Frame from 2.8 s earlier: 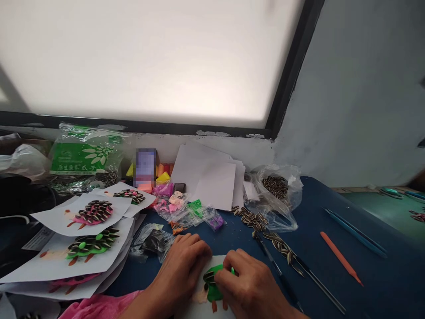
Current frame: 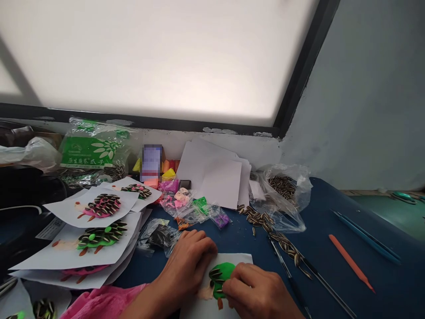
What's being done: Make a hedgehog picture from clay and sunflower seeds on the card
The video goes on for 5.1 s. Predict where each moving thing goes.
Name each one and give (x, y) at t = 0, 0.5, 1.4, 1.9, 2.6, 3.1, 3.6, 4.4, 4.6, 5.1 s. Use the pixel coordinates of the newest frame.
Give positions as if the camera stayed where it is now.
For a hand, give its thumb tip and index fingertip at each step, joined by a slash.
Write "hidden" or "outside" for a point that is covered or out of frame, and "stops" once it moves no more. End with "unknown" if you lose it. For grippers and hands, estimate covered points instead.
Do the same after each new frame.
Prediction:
right hand: (234, 286)/(229, 297) (233, 283)/(227, 296) (226, 286)/(229, 298) (255, 230)/(252, 233) (233, 285)/(227, 296) (232, 288)/(224, 303) (231, 288)/(226, 303) (233, 282)/(235, 296) (247, 245)/(246, 256) (250, 216)/(245, 219)

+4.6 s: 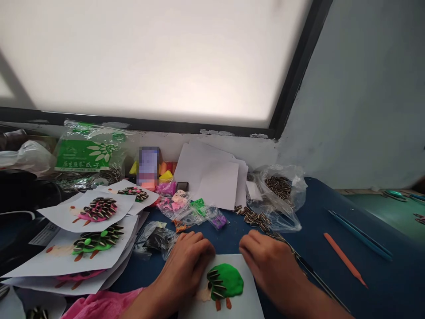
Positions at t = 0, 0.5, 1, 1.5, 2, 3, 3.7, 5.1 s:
striped sunflower seed: hidden (240, 212) (229, 228) (214, 252) (215, 265) (214, 268) (217, 265) (217, 265)
right hand: (244, 246)/(243, 256) (247, 217)/(243, 220) (231, 240)/(225, 244) (221, 255)/(212, 259) (221, 263)/(212, 268) (218, 262)/(214, 272) (227, 248)/(218, 254) (229, 266)/(223, 271)

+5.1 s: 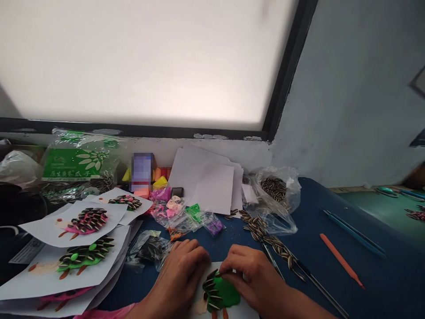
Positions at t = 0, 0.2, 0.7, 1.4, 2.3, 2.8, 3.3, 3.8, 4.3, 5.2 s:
striped sunflower seed: hidden hidden hidden hidden hidden (226, 247) (219, 274) (219, 278) (219, 281) (217, 283)
left hand: (204, 258)/(207, 271) (204, 260)/(208, 270) (204, 261)/(209, 276) (203, 261)/(211, 274) (205, 260)/(211, 272) (203, 258)/(211, 269) (203, 260)/(211, 271) (207, 264)/(210, 276) (210, 265)/(210, 280) (209, 265)/(210, 283)
right hand: (225, 274)/(218, 280) (224, 274)/(217, 281) (221, 272)/(222, 284) (232, 248)/(231, 258) (234, 219)/(231, 222) (228, 247)/(221, 249) (230, 278)/(220, 285) (229, 275)/(224, 284) (227, 277)/(223, 287) (228, 277)/(225, 287)

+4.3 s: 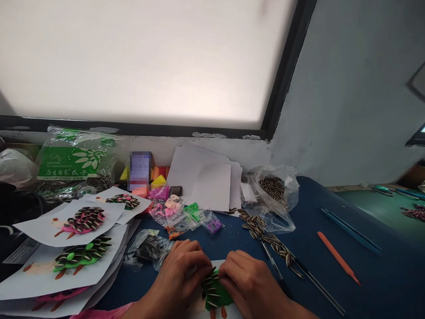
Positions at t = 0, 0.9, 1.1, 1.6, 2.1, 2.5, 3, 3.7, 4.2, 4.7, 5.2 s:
striped sunflower seed: hidden hidden hidden (231, 211) (229, 241) (225, 286) (218, 285) (216, 287) hidden hidden hidden
left hand: (208, 263)/(209, 278) (208, 263)/(209, 281) (206, 264)/(210, 278) (202, 261)/(209, 274) stops
right hand: (226, 275)/(222, 285) (226, 276)/(224, 285) (232, 255)/(229, 267) (235, 212)/(232, 215) (236, 222)/(233, 225) (233, 281)/(229, 293) (232, 282)/(228, 294) (231, 287)/(229, 294) (235, 259)/(235, 269) (230, 207)/(229, 208) (236, 253)/(231, 259)

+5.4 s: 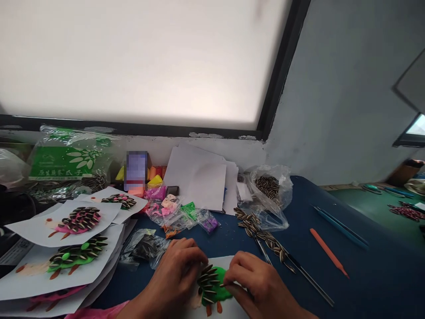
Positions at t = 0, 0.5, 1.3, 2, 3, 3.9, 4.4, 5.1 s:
striped sunflower seed: hidden hidden hidden (226, 209) (225, 259) (216, 267) stops
right hand: (230, 279)/(227, 291) (225, 281)/(225, 292) (217, 287)/(223, 293) (227, 211)/(226, 212) (227, 261)/(222, 266) (224, 264)/(218, 273) (221, 264)/(217, 272) (234, 245)/(229, 251)

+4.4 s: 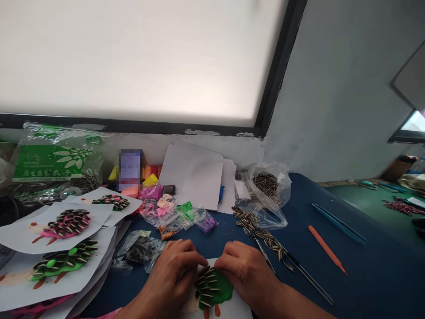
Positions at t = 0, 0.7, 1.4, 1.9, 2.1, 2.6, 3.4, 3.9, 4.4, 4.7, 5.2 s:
striped sunflower seed: hidden hidden hidden (237, 252) (238, 251) (222, 271) (219, 272) (220, 273) (220, 273) (220, 273) hidden
striped sunflower seed: hidden hidden (236, 231) (236, 231) (236, 231) (236, 231) (236, 231) (236, 231) (233, 246) (231, 258) (221, 276)
right hand: (219, 265)/(215, 273) (232, 245)/(227, 251) (239, 229)/(240, 237) (242, 248)/(240, 256) (243, 248)/(240, 256) (228, 271)/(221, 278) (230, 268)/(225, 278) (234, 248)/(234, 258) (241, 230)/(238, 237) (236, 255)/(230, 263) (229, 274)/(221, 283)

